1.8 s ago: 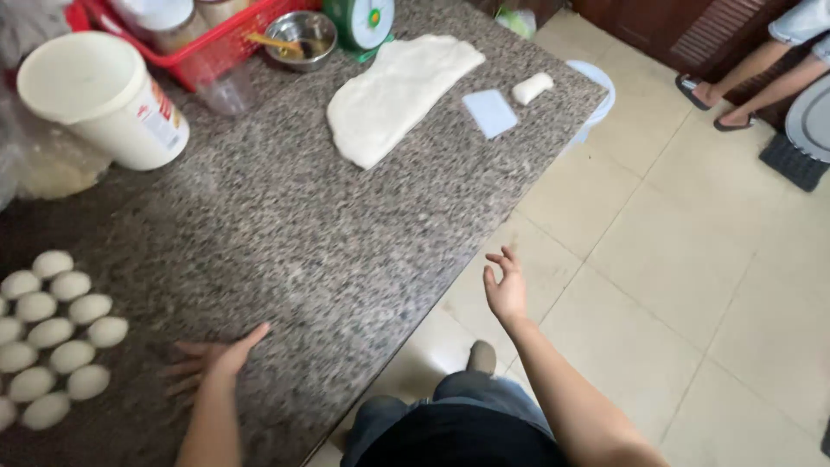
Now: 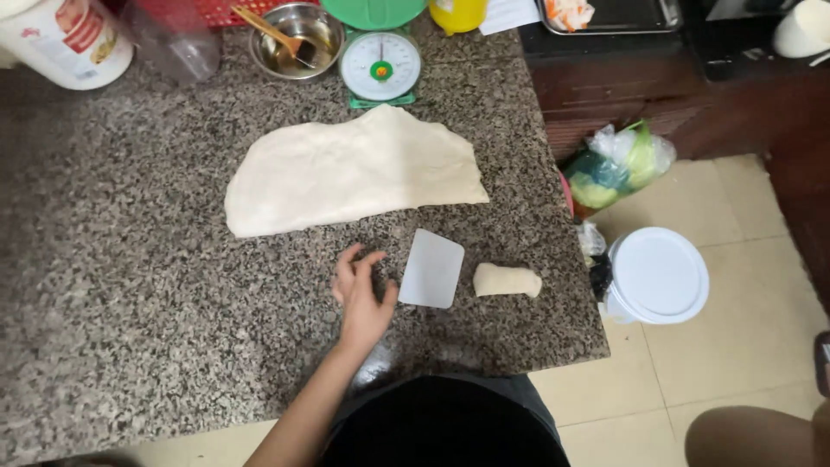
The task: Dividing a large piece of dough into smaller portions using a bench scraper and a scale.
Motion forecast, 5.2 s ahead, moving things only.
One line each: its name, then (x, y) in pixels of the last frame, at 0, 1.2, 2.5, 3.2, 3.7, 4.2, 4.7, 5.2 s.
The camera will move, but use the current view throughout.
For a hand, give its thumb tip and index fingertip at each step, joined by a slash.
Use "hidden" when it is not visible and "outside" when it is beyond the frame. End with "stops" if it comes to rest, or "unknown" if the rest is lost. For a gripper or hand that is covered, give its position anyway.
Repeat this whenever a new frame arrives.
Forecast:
white plastic bench scraper: (432, 270) (428, 271) (403, 271) (380, 271) (382, 268) (392, 264) (424, 244) (408, 230)
left hand: (395, 284)/(386, 253) (445, 291)/(418, 271) (382, 218)/(382, 215) (383, 209)/(382, 217) (382, 211)/(383, 215) (375, 218)/(380, 220) (377, 195)/(366, 186) (381, 192)/(371, 186)
right hand: (785, 371)/(790, 356) (435, 267)/(465, 262) (418, 284)/(413, 276) (409, 286)/(396, 274) (415, 285)/(403, 271) (419, 277)/(411, 264) (416, 257)/(408, 237) (394, 264)/(390, 237)

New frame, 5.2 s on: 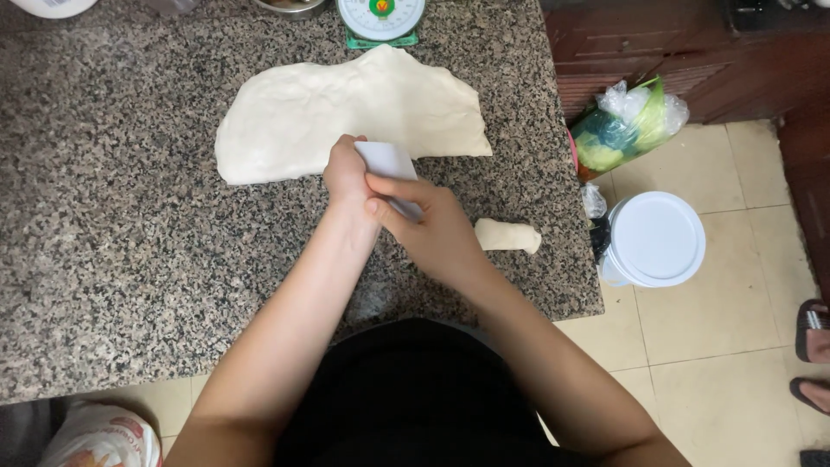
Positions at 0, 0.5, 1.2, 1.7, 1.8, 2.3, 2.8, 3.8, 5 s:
white plastic bench scraper: (390, 175) (397, 173) (400, 172) (401, 172) (401, 172) (404, 172) (406, 173) (429, 191) (455, 215)
left hand: (364, 134)/(355, 128) (367, 131)/(359, 128) (374, 131)/(370, 129) (375, 131)/(374, 130) (375, 132)/(375, 131) (376, 133)/(378, 132) (378, 131)/(383, 133) (400, 144)/(405, 146) (391, 170)/(384, 162)
right hand: (370, 208)/(366, 178) (368, 212)/(373, 175) (382, 207)/(379, 179) (384, 210)/(378, 182) (384, 210)/(378, 181) (381, 210)/(382, 177) (389, 209)/(383, 182) (383, 237)/(409, 183) (464, 215)/(465, 179)

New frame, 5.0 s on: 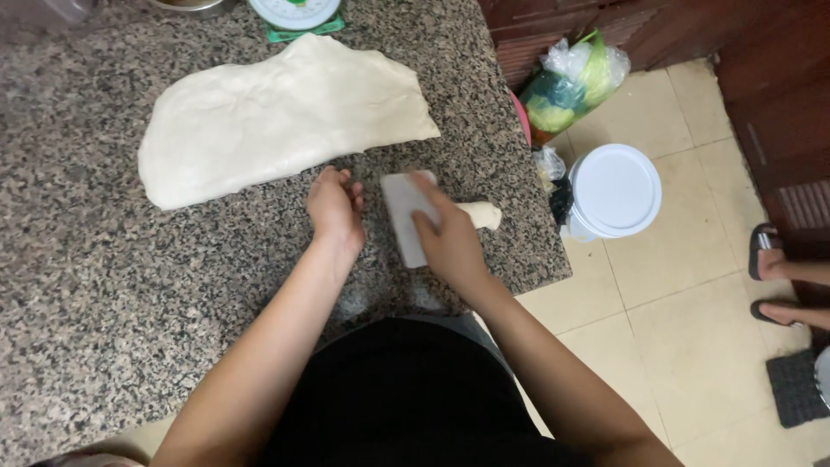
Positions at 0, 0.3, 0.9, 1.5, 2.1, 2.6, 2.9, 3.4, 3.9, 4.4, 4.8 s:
white plastic bench scraper: (410, 217) (490, 221) (472, 210) (462, 186) (434, 182) (433, 179) (433, 177) (428, 174) (431, 201) (415, 194) (418, 209)
small white dough piece: hidden hidden (459, 223) (442, 231) outside outside outside outside (405, 209) (409, 217) (354, 221)
left hand: (341, 175)/(333, 167) (405, 194)/(405, 179) (451, 241)/(452, 209) (441, 251)/(439, 215) outside outside outside outside (413, 231)/(404, 194) (415, 230)/(405, 201) (360, 237)/(342, 197)
right hand: (419, 216)/(415, 178) (484, 219)/(508, 198) (477, 227)/(486, 202) (463, 206)/(479, 184) (443, 206)/(444, 181) (439, 202)/(441, 180) (440, 202)/(442, 177) (433, 197)/(434, 174) (432, 201)/(440, 180) (419, 208)/(421, 184) (421, 204)/(430, 188)

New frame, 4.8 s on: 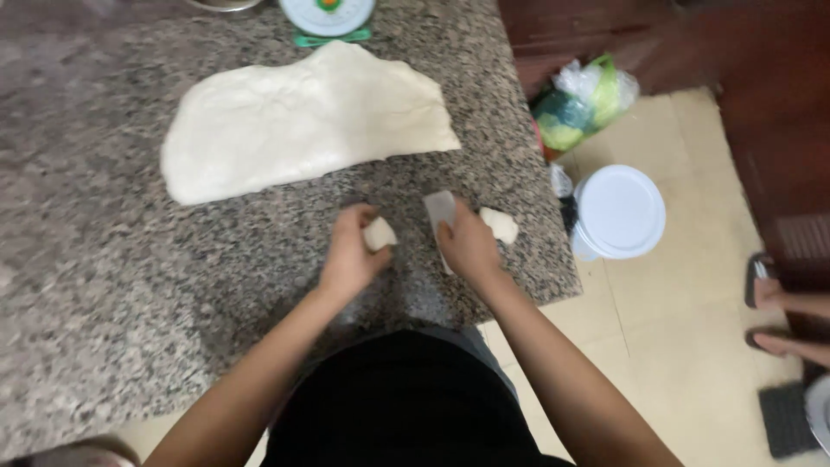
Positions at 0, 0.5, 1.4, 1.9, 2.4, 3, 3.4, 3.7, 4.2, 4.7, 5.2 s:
white plastic bench scraper: (441, 224) (476, 232) (539, 242) (520, 217) (502, 224) (494, 221) (490, 222) (496, 221) (505, 224) (471, 234) (469, 233)
small white dough piece: (379, 235) outside hidden hidden (84, 195) stops
small white dough piece: (499, 226) (503, 227) (509, 229) (502, 229) (425, 40) outside outside outside (432, 212) (244, 211) (101, 247)
left hand: (385, 251)/(368, 211) outside (499, 245)/(511, 205) (497, 250)/(498, 220) (431, 69)/(421, 0) outside outside outside (420, 223)/(438, 206) (265, 213)/(240, 206) (121, 239)/(58, 257)
right hand: (444, 220)/(453, 204) (475, 230)/(491, 210) (537, 237)/(556, 222) (517, 230)/(537, 211) (504, 231)/(521, 213) (494, 220)/(509, 210) (493, 220)/(506, 203) (498, 220)/(514, 205) (505, 220)/(521, 214) (467, 230)/(486, 221) (462, 227)/(481, 218)

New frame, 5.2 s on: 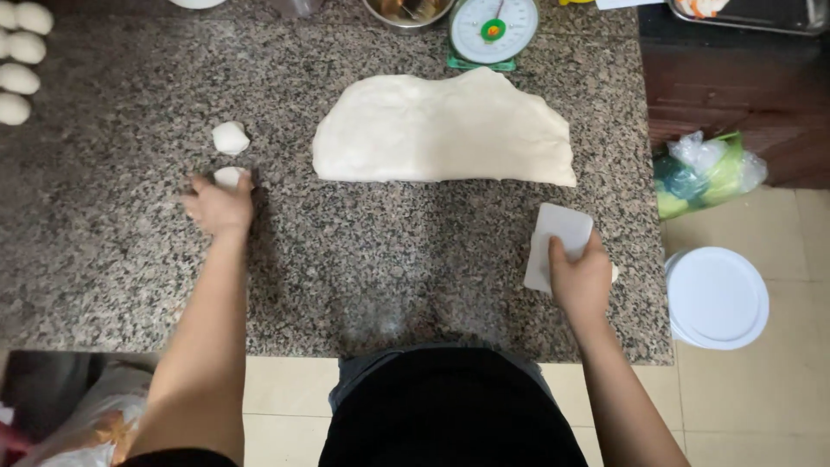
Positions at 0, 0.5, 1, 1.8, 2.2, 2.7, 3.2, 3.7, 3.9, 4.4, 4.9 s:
white plastic bench scraper: (556, 246) (665, 275) (716, 307) (555, 223) (527, 191) (605, 224) (592, 158) (363, 118) (322, 122) (310, 133) (316, 141)
thin dough sliver: (542, 225) (542, 225) (639, 257) (516, 234) (506, 196) hidden hidden hidden hidden hidden hidden
tiny dough scrap: (613, 272) (613, 272) (637, 260) (515, 237) (507, 197) hidden hidden hidden hidden hidden hidden
left hand: (247, 176)/(198, 178) (525, 238)/(520, 221) (625, 266)/(613, 257) (499, 235)/(481, 228) (491, 201)/(489, 201) (543, 193)/(531, 177) (549, 189)/(539, 140) (335, 157)/(298, 151) (344, 150)/(308, 149) (342, 149)/(309, 146) (344, 148)/(317, 148)
right hand: (552, 238)/(572, 235) (672, 263)/(697, 261) (723, 298)/(747, 300) (565, 214)/(590, 231) (538, 187)/(543, 198) (622, 218)/(635, 224) (612, 153)/(624, 146) (364, 130)/(366, 109) (330, 128)/(326, 116) (319, 132)/(310, 123) (331, 139)/(317, 137)

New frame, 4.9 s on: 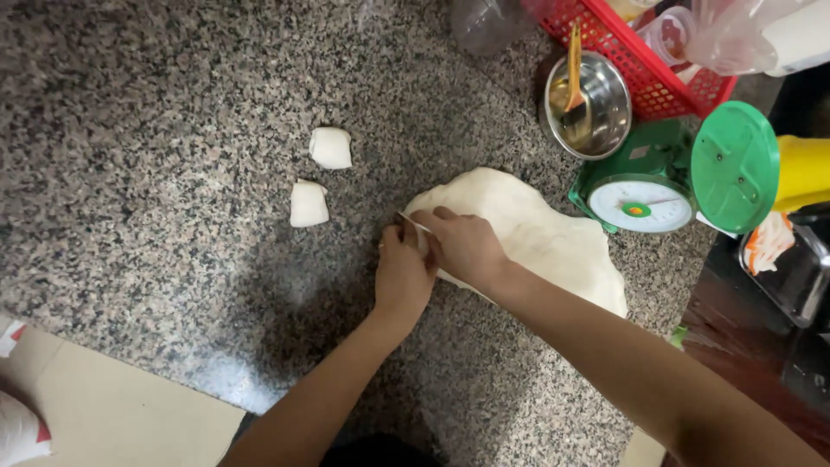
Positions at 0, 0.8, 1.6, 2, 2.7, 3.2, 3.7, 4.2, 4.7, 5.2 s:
white plastic bench scraper: (415, 224) (506, 282) (470, 275) (489, 293) (437, 259) (568, 309) (530, 310) (520, 300) (603, 353) (562, 333)
long dough strip: hidden (457, 285) (451, 283) (469, 299) (476, 314) (495, 315) (493, 315) (494, 313) (509, 346) (491, 322)
left hand: (438, 253)/(407, 226) (477, 324)/(489, 288) (473, 321)/(488, 293) (462, 350)/(483, 310) (463, 346)/(483, 304) (505, 354)/(536, 326) (511, 353)/(542, 329) (511, 357)/(535, 331) (543, 400)/(576, 376) (547, 380)/(572, 353)
right hand: (432, 236)/(418, 221) (516, 293)/(507, 278) (488, 282)/(469, 269) (503, 304)/(485, 293) (452, 263)/(441, 253) (572, 320)/(558, 297) (545, 319)/(529, 300) (533, 312)/(519, 294) (609, 360)/(595, 344) (579, 343)/(561, 326)

